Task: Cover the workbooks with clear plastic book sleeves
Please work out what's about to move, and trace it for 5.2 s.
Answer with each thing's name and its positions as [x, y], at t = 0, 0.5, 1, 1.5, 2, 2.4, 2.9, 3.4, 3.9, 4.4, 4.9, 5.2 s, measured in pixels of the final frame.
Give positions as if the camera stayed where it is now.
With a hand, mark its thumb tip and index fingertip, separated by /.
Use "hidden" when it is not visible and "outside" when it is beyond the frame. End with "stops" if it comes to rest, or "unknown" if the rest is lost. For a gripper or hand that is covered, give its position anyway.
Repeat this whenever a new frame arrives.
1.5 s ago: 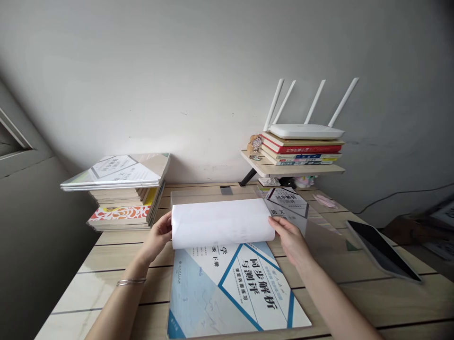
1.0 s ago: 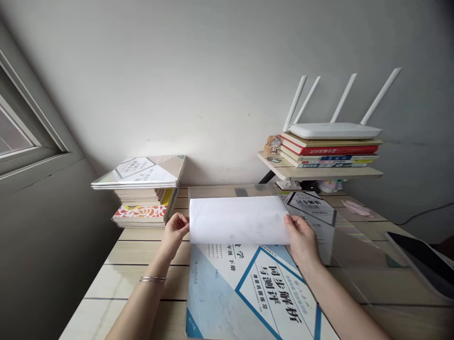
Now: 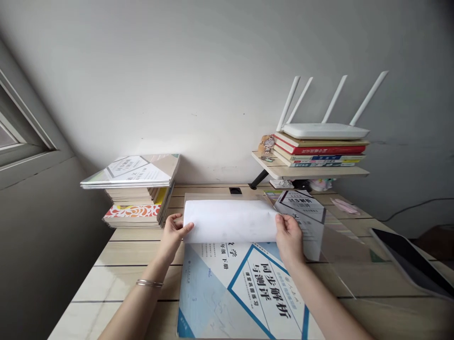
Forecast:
blue and white math workbook: [238, 268] [238, 264] [238, 261] [259, 257] [251, 258] [251, 255] [245, 256] [244, 257] [248, 258] [249, 259] stops
clear plastic book sleeve: [227, 196] [220, 193] [219, 192] [193, 236] [183, 255] [184, 253] [186, 261] [189, 263] [195, 264] [194, 265] [186, 267] [180, 270]
left hand: [193, 222]/[184, 218] [193, 222]/[190, 221] [192, 221]/[189, 222] [212, 270]/[205, 263] [218, 304]/[214, 290] [168, 220]/[183, 219] [186, 208]/[191, 206] [191, 206]/[195, 206] [188, 206]/[192, 207] [189, 205]/[191, 206] [189, 219]/[188, 222] [188, 222]/[185, 225]
right hand: [276, 214]/[275, 218] [290, 270]/[290, 272] [279, 266]/[282, 272] [279, 208]/[277, 207] [232, 205]/[226, 199] [219, 199]/[219, 197] [213, 201]/[215, 201] [209, 203]/[210, 202] [213, 200]/[214, 203] [211, 200]/[212, 203] [219, 199]/[217, 200] [235, 308]/[222, 294]

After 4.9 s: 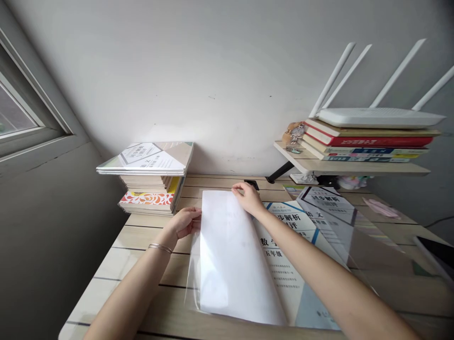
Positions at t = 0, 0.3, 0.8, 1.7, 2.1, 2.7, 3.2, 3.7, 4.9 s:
blue and white math workbook: [265, 259] [268, 259] [275, 262] [275, 262] [274, 260] [274, 261] [277, 258] [276, 258] [273, 257]
clear plastic book sleeve: [199, 257] [192, 259] [206, 231] [203, 240] [204, 239] [203, 240] [204, 239] [202, 241] [200, 243]
left hand: [202, 210]/[201, 212] [201, 213]/[198, 216] [191, 267]/[197, 237] [236, 294]/[227, 280] [237, 294]/[224, 279] [239, 295]/[227, 282] [198, 282]/[197, 285] [191, 284]/[194, 291] [234, 295]/[222, 288]
right hand: [234, 191]/[232, 192] [254, 307]/[240, 292] [248, 305]/[230, 293] [249, 311]/[235, 294] [247, 311]/[234, 294] [243, 310]/[229, 296] [248, 305]/[235, 292] [245, 304]/[234, 296] [241, 311]/[231, 298]

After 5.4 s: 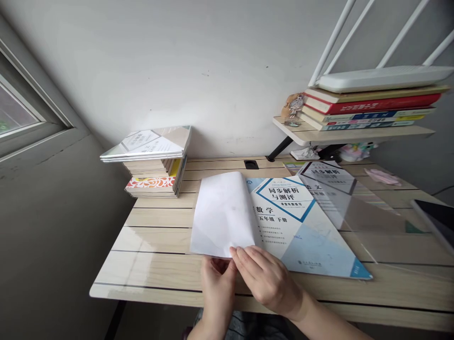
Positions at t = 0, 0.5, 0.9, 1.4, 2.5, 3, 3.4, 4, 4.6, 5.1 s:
blue and white math workbook: [265, 223] [265, 223] [264, 223] [264, 222] [251, 216] stops
left hand: [238, 253]/[231, 251] [239, 253]/[226, 248] [240, 255]/[230, 250] [245, 259]/[236, 254] [202, 170]/[206, 172] [202, 170]/[204, 173] [200, 170]/[204, 172] [199, 168]/[198, 173] stops
right hand: [241, 262]/[231, 252] [252, 264]/[239, 254] [254, 268]/[238, 257] [255, 267]/[239, 257] [230, 167]/[231, 169] [227, 168]/[230, 170] [223, 170]/[225, 173] [220, 171]/[223, 174] stops

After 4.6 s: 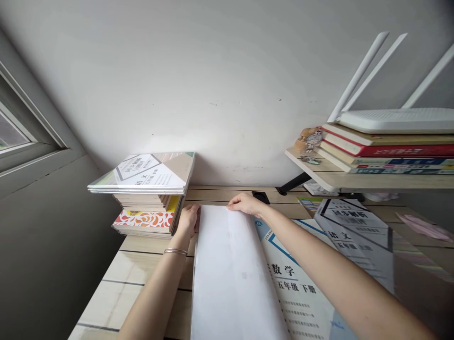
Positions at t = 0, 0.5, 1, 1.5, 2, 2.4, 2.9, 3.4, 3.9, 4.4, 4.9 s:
blue and white math workbook: [267, 276] [267, 277] [271, 277] [278, 278] [279, 279] [279, 279] [277, 279] [281, 285] [282, 288] [274, 288] [268, 288]
clear plastic book sleeve: [200, 274] [200, 275] [206, 276] [213, 275] [216, 276] [217, 276] [220, 277] [224, 282] [224, 286] [216, 284] [210, 284]
left hand: [201, 206]/[199, 209] [201, 205]/[199, 209] [208, 210]/[207, 213] [221, 219]/[217, 219] [222, 221]/[218, 222] [224, 219]/[219, 221] [225, 218]/[220, 220] [212, 217]/[203, 220] [211, 218]/[200, 220] [200, 202]/[198, 213] [207, 205]/[205, 209]
right hand: [227, 209]/[228, 211] [226, 210]/[229, 212] [225, 216]/[228, 218] [230, 219]/[231, 222] [229, 221]/[231, 224] [228, 221]/[229, 224] [228, 218]/[232, 222] [232, 216]/[235, 219] [231, 216]/[235, 219] [234, 211]/[240, 215] [231, 210]/[235, 214]

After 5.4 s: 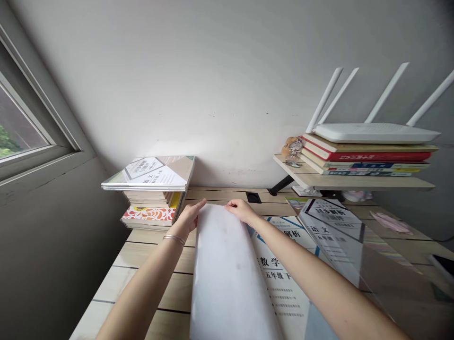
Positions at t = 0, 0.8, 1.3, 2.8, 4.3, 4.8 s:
blue and white math workbook: [257, 272] [312, 285] [299, 283] [239, 253] [231, 251] [236, 254]
clear plastic book sleeve: [209, 270] [312, 285] [299, 283] [239, 253] [231, 251] [236, 254]
left hand: [210, 202]/[207, 207] [319, 293]/[312, 267] [257, 252]/[249, 239] [219, 260]/[210, 238] [210, 222]/[208, 212] [208, 239]/[200, 232]
right hand: [224, 206]/[227, 211] [320, 228]/[302, 229] [315, 255]/[303, 243] [241, 215]/[245, 205] [255, 273]/[256, 247] [261, 240]/[256, 236]

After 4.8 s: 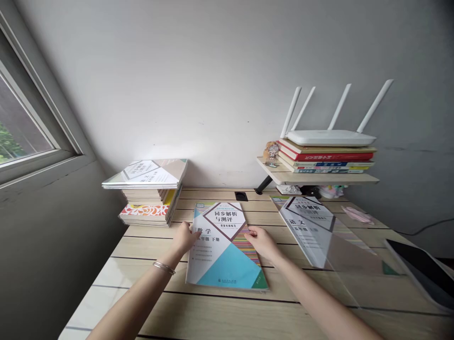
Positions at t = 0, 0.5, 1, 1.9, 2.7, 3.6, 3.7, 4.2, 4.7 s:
blue and white math workbook: [223, 245] [228, 245] [233, 245] [229, 241] [252, 240] [247, 247] [249, 248] [248, 252] [232, 251]
clear plastic book sleeve: [223, 245] [228, 245] [233, 245] [229, 241] [252, 240] [253, 257] [255, 258] [238, 263] [229, 263]
left hand: [198, 232]/[192, 227] [198, 231]/[201, 230] [208, 232]/[206, 231] [203, 235]/[205, 232] [220, 207]/[224, 217] unknown
right hand: [245, 232]/[242, 229] [247, 224]/[245, 231] [251, 227]/[253, 234] [250, 228]/[247, 229] [239, 201]/[253, 213] [239, 215]/[239, 216] [240, 217]/[240, 218] [253, 224]/[250, 233] [275, 242]/[275, 247]

